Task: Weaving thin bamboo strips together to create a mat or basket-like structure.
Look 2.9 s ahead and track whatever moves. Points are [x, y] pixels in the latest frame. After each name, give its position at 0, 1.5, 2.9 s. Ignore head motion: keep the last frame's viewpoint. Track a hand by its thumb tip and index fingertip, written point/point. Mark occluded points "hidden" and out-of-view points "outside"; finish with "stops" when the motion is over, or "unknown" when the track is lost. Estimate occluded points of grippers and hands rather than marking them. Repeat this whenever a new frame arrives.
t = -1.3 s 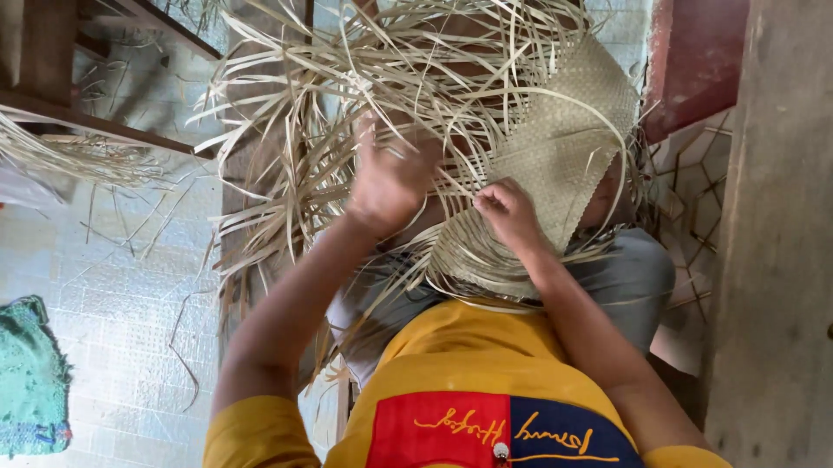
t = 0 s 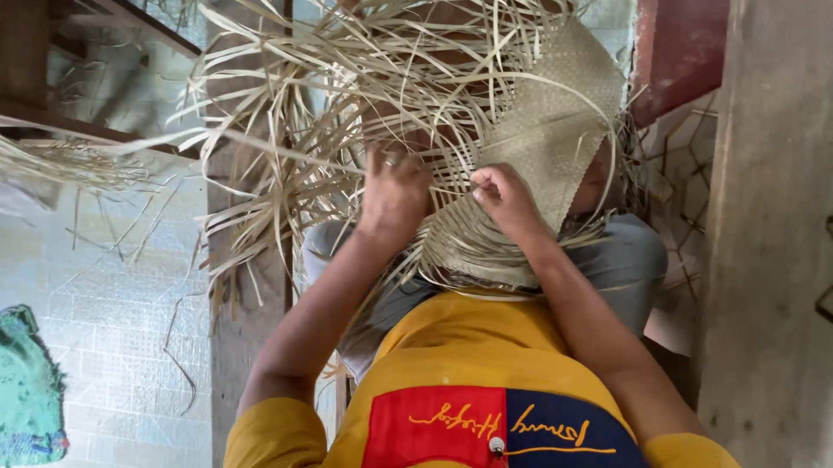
left hand: [419, 176]/[428, 177] [433, 217]/[432, 210] [441, 217]/[443, 225]
right hand: [476, 193]/[475, 178] [477, 187]/[484, 181] [465, 211]/[460, 215]

